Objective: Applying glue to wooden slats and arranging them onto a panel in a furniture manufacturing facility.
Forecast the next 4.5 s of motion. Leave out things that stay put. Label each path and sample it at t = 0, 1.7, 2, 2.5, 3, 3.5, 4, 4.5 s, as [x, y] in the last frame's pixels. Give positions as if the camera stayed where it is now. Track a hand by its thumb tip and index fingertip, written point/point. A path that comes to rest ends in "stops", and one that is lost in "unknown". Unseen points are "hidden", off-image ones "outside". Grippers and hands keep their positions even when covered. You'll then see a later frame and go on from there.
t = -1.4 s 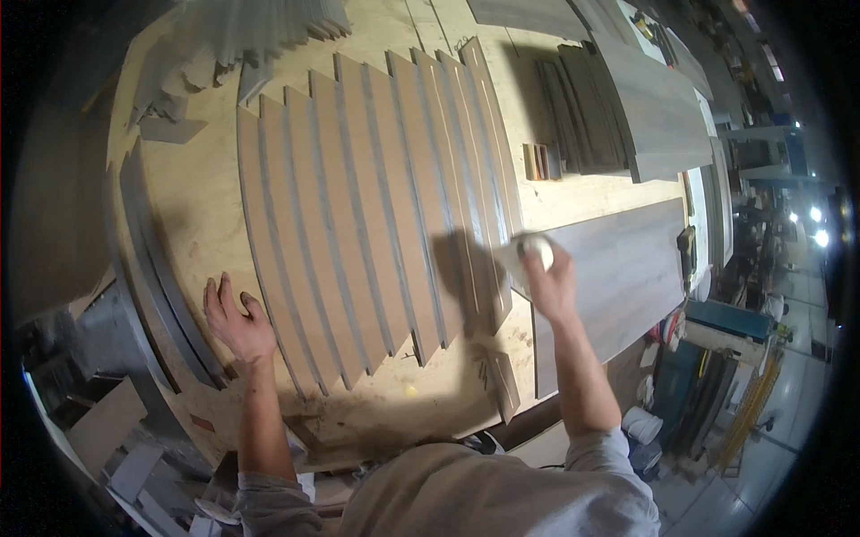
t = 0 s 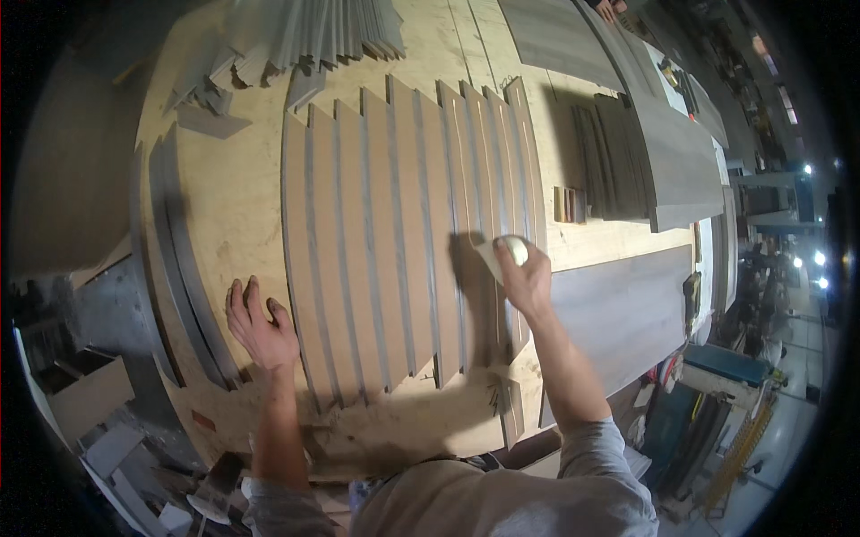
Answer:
small pale glue bag: [505, 252] [463, 129] [482, 228] [484, 363] [500, 277] [437, 97] [444, 130] [453, 307]
right hand: [500, 241]/[500, 245] [457, 111]/[466, 114] [474, 214]/[478, 218] [474, 357]/[479, 354] [492, 267]/[491, 261] [428, 82]/[437, 90] [435, 116]/[449, 119] [445, 295]/[452, 296]

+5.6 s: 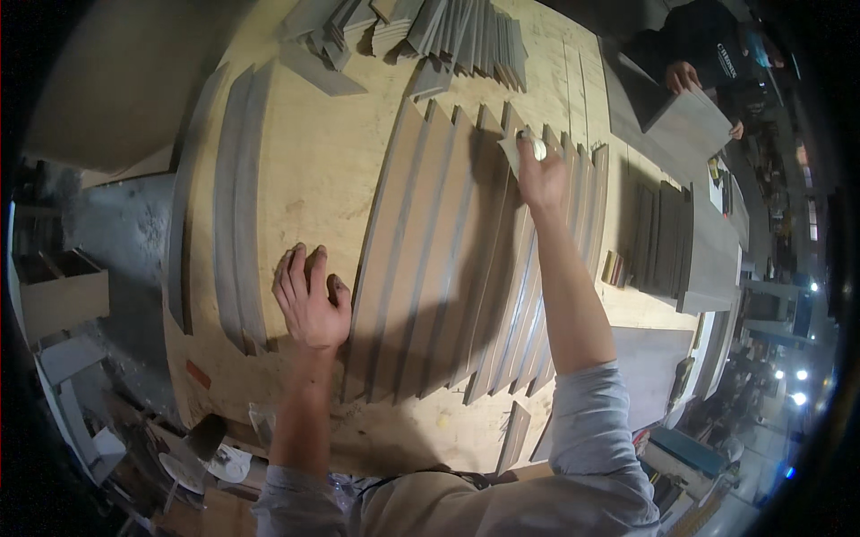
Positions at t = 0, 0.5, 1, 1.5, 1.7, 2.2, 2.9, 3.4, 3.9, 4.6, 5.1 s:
small pale glue bag: [525, 150] [522, 156] [490, 307] [465, 389] [495, 363] [508, 147] [489, 214] [457, 354] [450, 387] [480, 121] [468, 158]
right hand: [520, 140]/[522, 148] [522, 143]/[522, 154] [485, 296]/[489, 298] [458, 383]/[466, 374] [488, 356]/[489, 352] [501, 135]/[505, 142] [482, 200]/[489, 208] [447, 346]/[457, 341] [439, 384]/[445, 375] [475, 106]/[480, 116] [458, 147]/[463, 159]

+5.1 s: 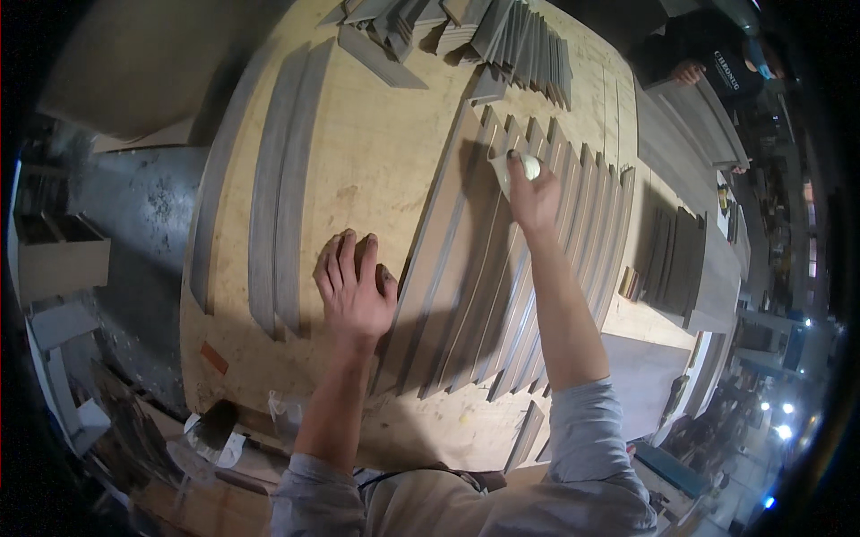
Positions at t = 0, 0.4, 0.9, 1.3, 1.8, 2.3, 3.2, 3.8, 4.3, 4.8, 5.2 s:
small pale glue bag: [517, 168] [490, 275] [446, 393] [502, 332] [510, 140] [502, 153] [415, 395] [444, 463] [497, 473] [512, 469] [523, 466]
left hand: [381, 273]/[371, 239] [387, 271]/[373, 237] [387, 270]/[374, 236] [385, 269]/[373, 233] [385, 275]/[371, 240] [391, 275]/[376, 237] [386, 272]/[373, 237] [376, 263]/[367, 232] [654, 283]/[634, 204] unknown
right hand: [511, 157]/[511, 167] [484, 263]/[487, 270] [436, 384]/[444, 381] [498, 324]/[497, 321] [505, 126]/[505, 138] [496, 138]/[499, 150] [405, 386]/[416, 376] [447, 463]/[443, 456] [496, 494]/[497, 470] [541, 515]/[529, 507] [535, 483]/[524, 480]

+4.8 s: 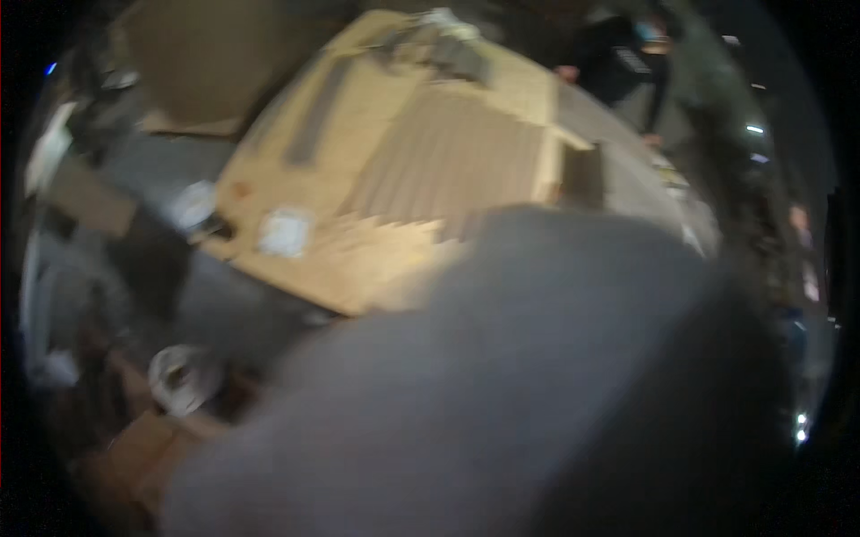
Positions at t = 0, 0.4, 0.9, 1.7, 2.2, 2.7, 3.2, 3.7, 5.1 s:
small pale glue bag: [476, 316] [487, 316] [501, 315] [336, 292] [312, 228] stops
gray wood-grain panel: [699, 346] [699, 346] [699, 346] [699, 346] [699, 346] [699, 346] [699, 346] [699, 346] [657, 332]
left hand: [739, 401]/[736, 352] [699, 379]/[719, 334] [523, 303]/[527, 278] [335, 307]/[329, 284] [289, 259]/[285, 243] [407, 344]/[415, 331] [494, 402]/[502, 392] [537, 334]/[537, 314] [552, 326]/[547, 308]
right hand: [518, 413]/[502, 397] [507, 375]/[493, 363] [527, 306]/[514, 285] [346, 297]/[344, 279] [376, 274]/[383, 257] [427, 434]/[434, 428] [500, 431]/[505, 426] [560, 396]/[562, 388] [675, 311]/[683, 305]

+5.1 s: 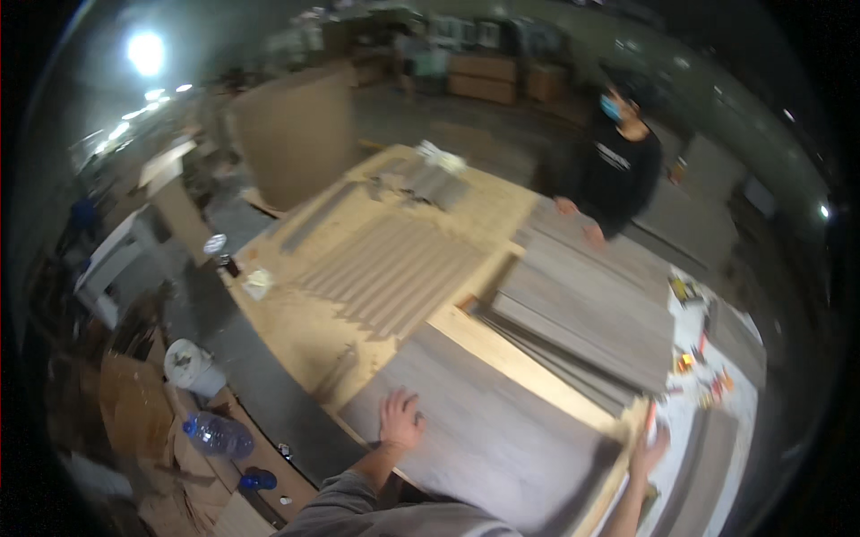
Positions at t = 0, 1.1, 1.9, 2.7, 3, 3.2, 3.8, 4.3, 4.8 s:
gray wood-grain panel: [621, 463] [518, 427] [474, 446] [492, 449] stops
bunch of short mitered slats: [402, 168] [402, 168] [402, 168] [402, 168] [402, 168] [402, 168] [402, 166] [378, 162] [348, 173]
left hand: [420, 416]/[416, 395] [400, 404]/[399, 391] [397, 445]/[402, 422] [318, 288]/[320, 277] [349, 209]/[352, 198] [366, 192]/[370, 181] [388, 184]/[395, 171] [376, 182]/[381, 167] [333, 188]/[336, 189]
right hand: [643, 434]/[660, 425] [528, 466]/[522, 445] [469, 482]/[496, 472] [332, 368]/[337, 365] [297, 331]/[301, 330] [291, 325]/[296, 322] [289, 326]/[296, 316] [289, 324]/[296, 317] [291, 335]/[298, 336]

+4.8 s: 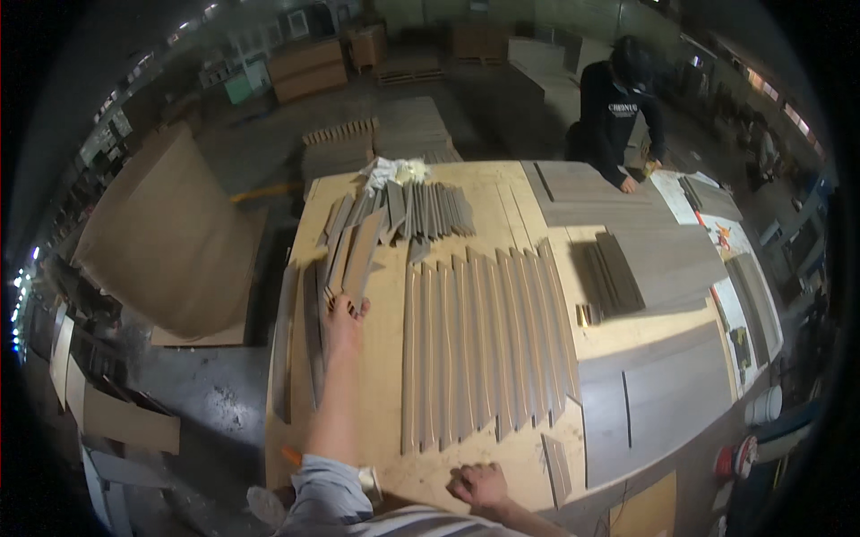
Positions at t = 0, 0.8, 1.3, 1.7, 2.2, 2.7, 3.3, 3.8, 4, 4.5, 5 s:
bunch of short mitered slats: [351, 258] [489, 482] [496, 479] [508, 474] [520, 464] [525, 468] stops
bunch of short mitered slats: [392, 208] [392, 208] [392, 208] [392, 208] [392, 208] [392, 208] [389, 205] [349, 211] [335, 211] [498, 461] [471, 494]
left hand: [346, 294]/[346, 290] [479, 500]/[478, 494] [465, 494]/[451, 481] [489, 500]/[488, 478] [494, 499]/[498, 479] [409, 307]/[404, 296] [382, 231]/[382, 216] [339, 208]/[335, 200] [301, 213]/[299, 206] [470, 492]/[467, 487] [478, 510]/[481, 504]
right hand: [455, 485]/[459, 477] [507, 481]/[516, 467] [512, 491]/[524, 471] [516, 486]/[523, 469] [525, 488]/[532, 470] [506, 486]/[516, 470] [521, 479]/[530, 473] [522, 476]/[529, 467] [513, 464]/[520, 449] [510, 441]/[486, 438] [483, 501]/[483, 486]

